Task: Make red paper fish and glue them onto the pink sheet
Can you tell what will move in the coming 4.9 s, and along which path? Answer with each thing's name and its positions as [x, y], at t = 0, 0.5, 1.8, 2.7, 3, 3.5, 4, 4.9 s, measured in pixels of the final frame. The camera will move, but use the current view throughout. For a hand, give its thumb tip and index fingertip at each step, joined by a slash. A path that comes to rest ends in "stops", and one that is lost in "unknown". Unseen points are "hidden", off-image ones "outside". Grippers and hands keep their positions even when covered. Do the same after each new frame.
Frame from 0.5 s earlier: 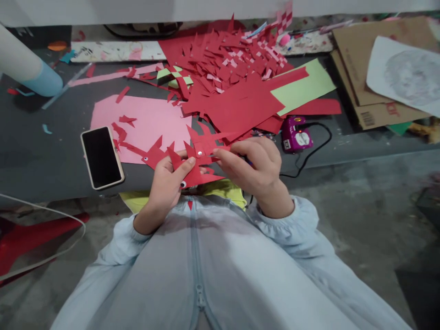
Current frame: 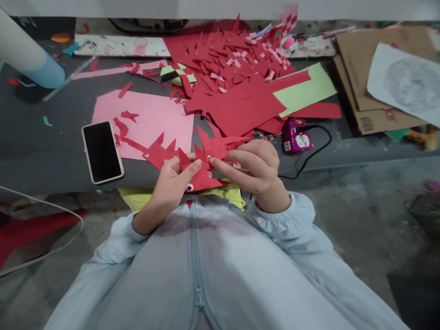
left hand: [207, 159]/[207, 160] [209, 163]/[208, 169] [205, 159]/[197, 171] [205, 157]/[192, 172] [205, 156]/[193, 169] [204, 157]/[193, 172] [201, 155]/[190, 169] [200, 157]/[190, 171]
right hand: [211, 171]/[208, 167] [215, 171]/[209, 168] [215, 169]/[211, 174] [216, 169]/[209, 173] [224, 170]/[215, 176] [215, 170]/[213, 179] [224, 165]/[219, 170] [227, 153]/[221, 159]

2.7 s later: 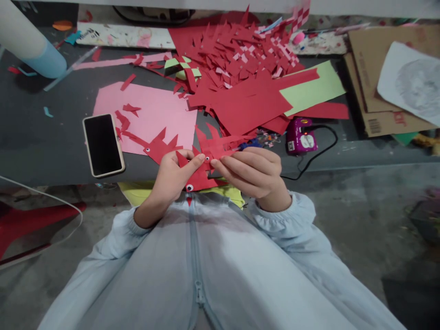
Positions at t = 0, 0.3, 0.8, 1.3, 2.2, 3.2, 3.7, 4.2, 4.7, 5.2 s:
joined red paper fish with googly eyes: [207, 162] [205, 161] [207, 162] [205, 160] [205, 159] [193, 157] [197, 157] [188, 152] [184, 151] [186, 156]
left hand: [207, 153]/[193, 167] [207, 151]/[195, 165] [206, 153]/[195, 168] [203, 150]/[191, 164] [202, 153]/[191, 167] [188, 152]/[180, 165] [192, 151]/[184, 163] [186, 146]/[178, 159] [179, 146]/[174, 159] [180, 153]/[174, 167]
right hand: [218, 165]/[211, 169] [226, 167]/[217, 173] [216, 166]/[215, 175] [226, 162]/[220, 167] [230, 150]/[223, 155] [233, 144]/[228, 146] [222, 150]/[217, 153] [233, 143]/[222, 139] [228, 141]/[226, 146] [209, 148]/[205, 146]

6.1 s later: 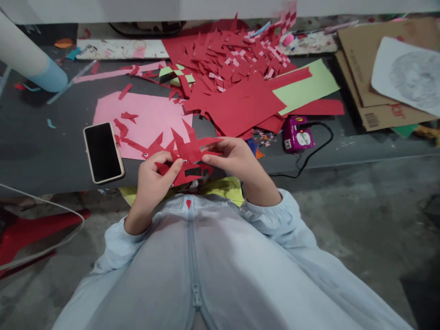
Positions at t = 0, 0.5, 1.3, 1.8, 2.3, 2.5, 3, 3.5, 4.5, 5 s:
joined red paper fish with googly eyes: [186, 159] [179, 158] [195, 159] [194, 159] [196, 159] [195, 156] [184, 167] [182, 173] [192, 153] [193, 151]
left hand: [181, 160]/[174, 173] [173, 154]/[169, 167] [195, 158]/[187, 169] [197, 160]/[187, 169] [159, 140]/[183, 152] [154, 142]/[183, 157] [176, 159]/[175, 160] [182, 160]/[178, 163] [158, 148]/[173, 155] [181, 157]/[178, 161]
right hand: [200, 158]/[200, 153] [217, 144]/[219, 142] [207, 148]/[210, 154] [208, 153]/[209, 158] [209, 149]/[211, 155] [209, 146]/[211, 153] [196, 156]/[198, 160] [196, 150]/[198, 161] [202, 148]/[204, 148] [205, 146]/[207, 148]

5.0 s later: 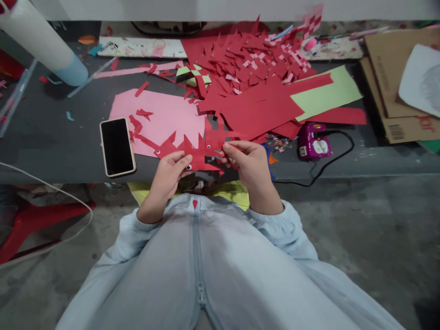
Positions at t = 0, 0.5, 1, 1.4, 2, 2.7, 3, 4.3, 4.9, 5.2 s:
blue hot glue gun: [267, 154] [267, 154] [267, 154] [267, 154] [267, 154] [267, 154] hidden [266, 153] [280, 159] [263, 161]
joined red paper fish with googly eyes: [208, 150] [207, 154] [220, 171] [223, 177] [226, 179] [219, 166] [214, 158] [216, 138] stops
left hand: [196, 155]/[190, 160] [205, 160]/[198, 155] [207, 173]/[204, 175] [208, 180]/[217, 180] [208, 184]/[213, 183] [181, 169]/[183, 159] [173, 165]/[178, 160] [196, 165]/[201, 162] [193, 164]/[197, 161] [181, 164]/[184, 159]
right hand: [221, 146]/[221, 148] [219, 149]/[221, 147] [231, 163]/[233, 166] [233, 168]/[231, 170] [232, 175]/[228, 170] [229, 166]/[234, 165] [222, 154]/[228, 150] [255, 161]/[271, 159] [271, 170]/[274, 163] [251, 177]/[253, 179]

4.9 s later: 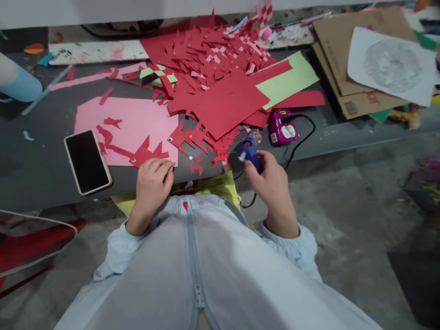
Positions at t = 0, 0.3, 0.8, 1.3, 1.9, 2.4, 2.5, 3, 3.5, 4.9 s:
blue hot glue gun: [250, 154] [233, 159] [185, 161] [184, 161] [184, 161] [189, 159] [188, 160] [188, 160] [187, 160] [240, 151]
left hand: [170, 170]/[175, 166] [158, 171]/[162, 166] [159, 177]/[164, 170] [159, 177]/[164, 169] [159, 177]/[164, 169] [159, 177]/[164, 169] [158, 177]/[163, 169] [159, 177]/[164, 170] [158, 177]/[163, 170] [180, 138]/[177, 132]
right hand: [246, 163]/[249, 156] [226, 175]/[229, 176] [184, 170]/[194, 180] [182, 171]/[199, 185] [182, 171]/[198, 186] [187, 168]/[202, 185] [187, 169]/[202, 185] [187, 171]/[202, 186] [186, 169]/[203, 184] [239, 157]/[251, 153]

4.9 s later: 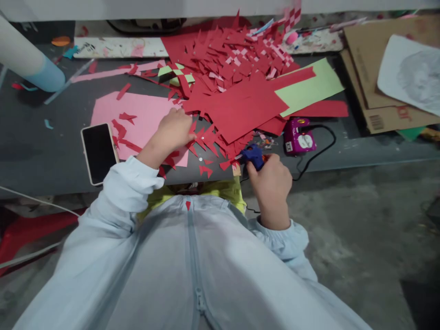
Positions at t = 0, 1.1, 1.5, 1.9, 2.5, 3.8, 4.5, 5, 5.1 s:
joined red paper fish with googly eyes: [204, 138] [196, 100] [200, 117] [192, 145] [183, 153] [184, 152] [188, 152] stops
left hand: [192, 137]/[189, 130] [177, 104]/[183, 90] [187, 112]/[182, 100] [188, 141]/[183, 128] [166, 174]/[170, 163] [177, 172]/[174, 157] [172, 176]/[173, 162] [170, 178]/[174, 169] [172, 174]/[173, 163]
right hand: [250, 162]/[263, 159] [240, 158]/[230, 156] [216, 119]/[212, 104] [187, 142]/[193, 140] [184, 147]/[191, 150] [183, 147]/[189, 148] [194, 162]/[184, 157] [188, 164]/[179, 156] [186, 164]/[178, 156]

